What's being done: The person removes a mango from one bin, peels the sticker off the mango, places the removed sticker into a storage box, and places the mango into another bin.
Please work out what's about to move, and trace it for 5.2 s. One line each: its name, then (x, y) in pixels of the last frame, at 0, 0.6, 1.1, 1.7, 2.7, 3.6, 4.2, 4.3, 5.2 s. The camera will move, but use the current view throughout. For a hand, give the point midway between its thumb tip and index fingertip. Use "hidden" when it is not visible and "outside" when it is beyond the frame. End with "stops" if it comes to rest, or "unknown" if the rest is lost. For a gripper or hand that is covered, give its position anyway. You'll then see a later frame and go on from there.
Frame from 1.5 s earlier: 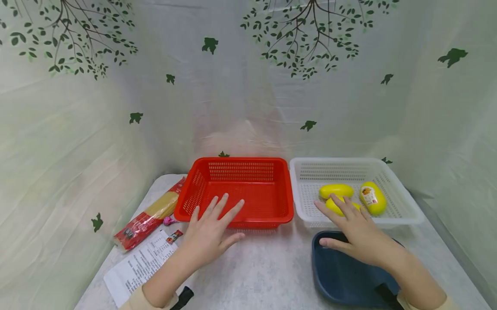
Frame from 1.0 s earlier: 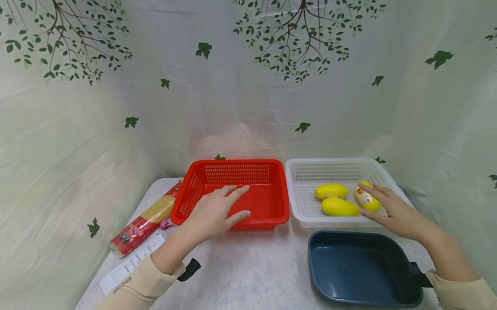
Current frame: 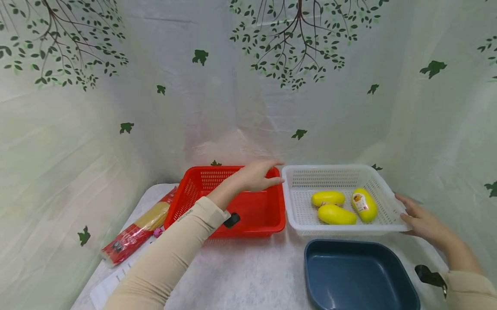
white printed fruit sticker: hidden hidden hidden hidden hidden (323, 211) (326, 209) (326, 209) (325, 200)
left hand: (276, 173) (298, 169) (311, 173) (325, 187) (321, 201) (320, 203) (322, 202) (322, 201) (320, 194)

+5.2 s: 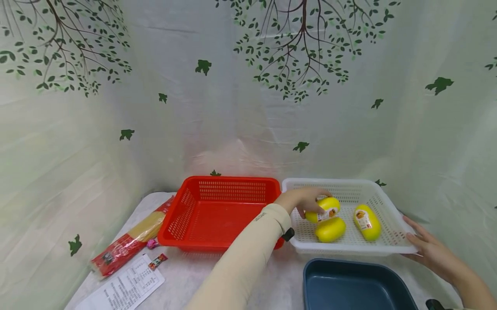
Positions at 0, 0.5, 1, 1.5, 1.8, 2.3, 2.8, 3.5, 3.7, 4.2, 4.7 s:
yellow mango: (322, 209) (319, 208) (302, 211) (278, 229) (259, 246) (235, 279) (222, 296) stops
white printed fruit sticker: (327, 214) (324, 213) (307, 214) (283, 232) (263, 248) (239, 280) (225, 292) stops
left hand: (322, 207) (317, 205) (298, 205) (272, 222) (251, 238) (226, 269) (213, 283) stops

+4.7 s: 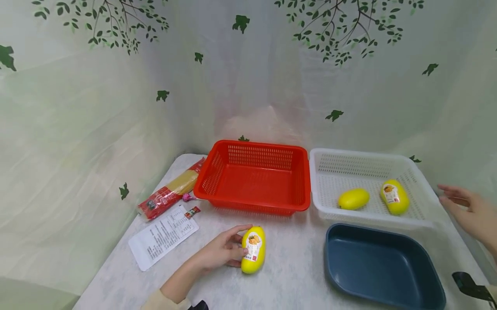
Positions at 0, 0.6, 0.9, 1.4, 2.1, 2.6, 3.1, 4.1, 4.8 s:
left hand: (244, 239) (244, 246) (245, 246) (245, 246) (246, 246) (246, 246) (247, 246) (250, 247) (255, 247)
right hand: (431, 192) (306, 214) (276, 233) (259, 248) (255, 249) (254, 248) (256, 246) (261, 255) (261, 265)

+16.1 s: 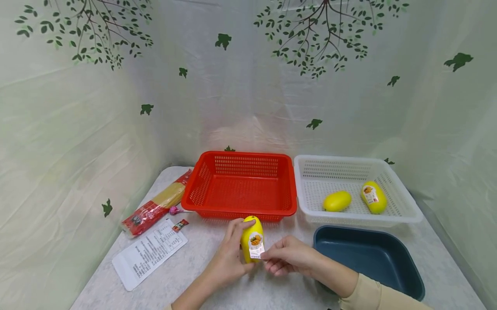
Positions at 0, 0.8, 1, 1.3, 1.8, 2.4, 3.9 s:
yellow mango: (252, 240) (254, 247) (254, 250) stops
left hand: (248, 243) (251, 250) (251, 253) stops
right hand: (254, 258) (254, 256) (254, 256) (254, 256) (254, 252) (256, 248) (258, 245)

